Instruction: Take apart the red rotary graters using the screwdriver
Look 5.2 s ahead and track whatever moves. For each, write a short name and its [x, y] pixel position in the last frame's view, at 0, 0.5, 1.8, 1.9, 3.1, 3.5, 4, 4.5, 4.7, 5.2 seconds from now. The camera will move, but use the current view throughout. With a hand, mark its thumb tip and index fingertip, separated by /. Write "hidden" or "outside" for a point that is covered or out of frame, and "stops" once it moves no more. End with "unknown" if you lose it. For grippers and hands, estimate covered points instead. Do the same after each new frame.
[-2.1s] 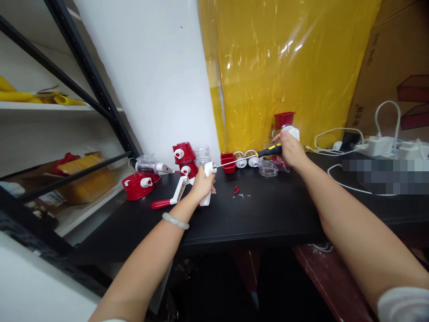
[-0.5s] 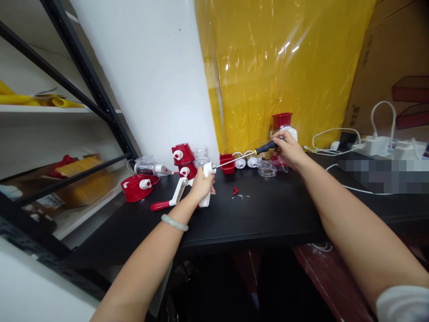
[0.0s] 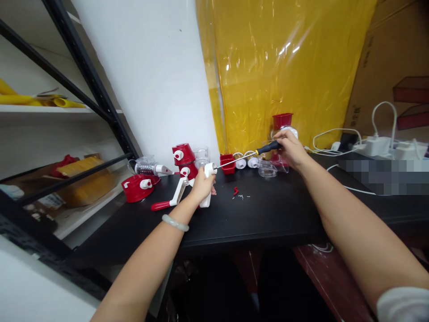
black and yellow screwdriver: [253, 154] [253, 155] [260, 150] [261, 155] hidden hidden hidden hidden hidden [239, 185]
white crank handle with red grip: [206, 185] [206, 185] [211, 186] [211, 186] [222, 182] [222, 182] [222, 182] [222, 182] [222, 182] [215, 182]
left hand: [216, 176]/[211, 171] [215, 176]/[211, 171] [219, 177]/[215, 172] [220, 177]/[215, 172] [227, 181]/[226, 168] [227, 182]/[226, 169] [227, 182]/[226, 169] [227, 181]/[225, 169] [227, 181]/[225, 170] [226, 175]/[219, 165]
right hand: [275, 137]/[276, 139] [274, 140]/[278, 138] [285, 134]/[281, 142] [284, 136]/[282, 143] [231, 176]/[234, 182] [230, 177]/[232, 180] [231, 180]/[236, 178] [233, 181]/[235, 178] [234, 180]/[235, 178] [243, 188]/[240, 188]

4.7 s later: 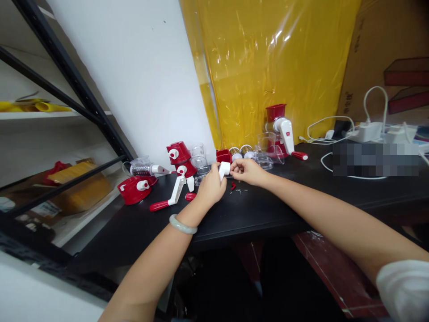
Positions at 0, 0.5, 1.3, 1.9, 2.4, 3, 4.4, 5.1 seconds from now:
white crank handle with red grip: [218, 178] [212, 178] [222, 176] [222, 174] [202, 170] [174, 181] [156, 192] [159, 191]
white plastic crank cover: hidden hidden hidden hidden [234, 157] [196, 173] [192, 186] [192, 187]
left hand: [223, 177]/[221, 166] [221, 171]/[214, 162] [230, 176]/[226, 162] [230, 173]/[223, 158] [204, 161]/[196, 152] [195, 173]/[188, 164] [162, 171]/[164, 172] [164, 171]/[166, 171]
right hand: [230, 176]/[231, 173] [239, 182]/[236, 183] [227, 169]/[227, 172] [226, 164]/[231, 168] [243, 145]/[247, 153] [199, 160]/[207, 162] [188, 178]/[189, 179] [188, 179]/[188, 178]

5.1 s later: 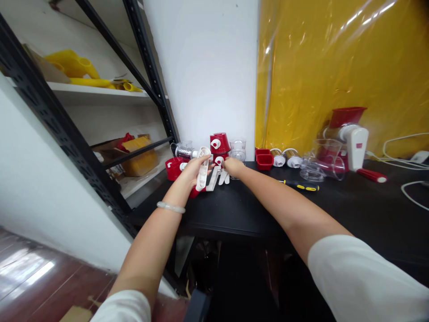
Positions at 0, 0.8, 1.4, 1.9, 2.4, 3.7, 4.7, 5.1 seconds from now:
white crank handle with red grip: [202, 174] [204, 172] [206, 173] [227, 178] [250, 183] [252, 183] [257, 184] [259, 184]
right hand: [225, 168]/[224, 167] [224, 170]/[225, 167] [229, 166]/[227, 167] [263, 159]/[259, 157] [259, 173]/[259, 174] [267, 179]/[264, 180] [267, 181]/[265, 172] [268, 183]/[266, 173]

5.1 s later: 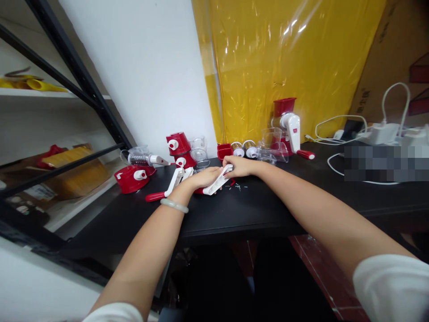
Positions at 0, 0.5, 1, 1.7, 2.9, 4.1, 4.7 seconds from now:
white crank handle with red grip: [217, 182] [218, 183] [220, 184] [224, 173] [166, 178] [166, 181] [166, 182]
left hand: [228, 169]/[227, 178] [230, 172]/[228, 178] [233, 171]/[232, 175] [230, 166]/[224, 177] [171, 175]/[166, 180] [175, 180]/[168, 180] [175, 179]/[168, 179]
right hand: [227, 178]/[224, 169] [230, 179]/[227, 172] [231, 182]/[229, 173] [229, 170]/[225, 165] [224, 161]/[223, 160] stops

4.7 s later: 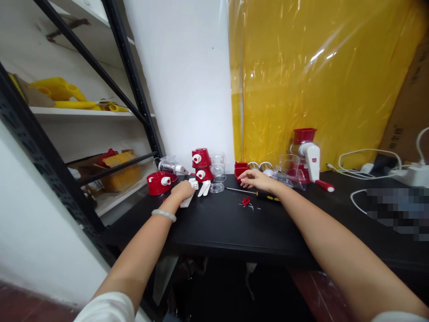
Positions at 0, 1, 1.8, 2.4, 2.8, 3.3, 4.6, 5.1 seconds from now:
white crank handle with red grip: [188, 191] [188, 193] [182, 197] stops
clear plastic grater housing: [292, 171] [291, 169] [264, 161] [245, 166] [237, 168] [231, 165] [234, 176] [235, 177]
left hand: [195, 188]/[189, 187] [196, 188]/[189, 189] [200, 170]/[197, 165] unknown
right hand: [240, 181]/[239, 180] [279, 161]/[289, 151] [283, 143]/[275, 146] unknown

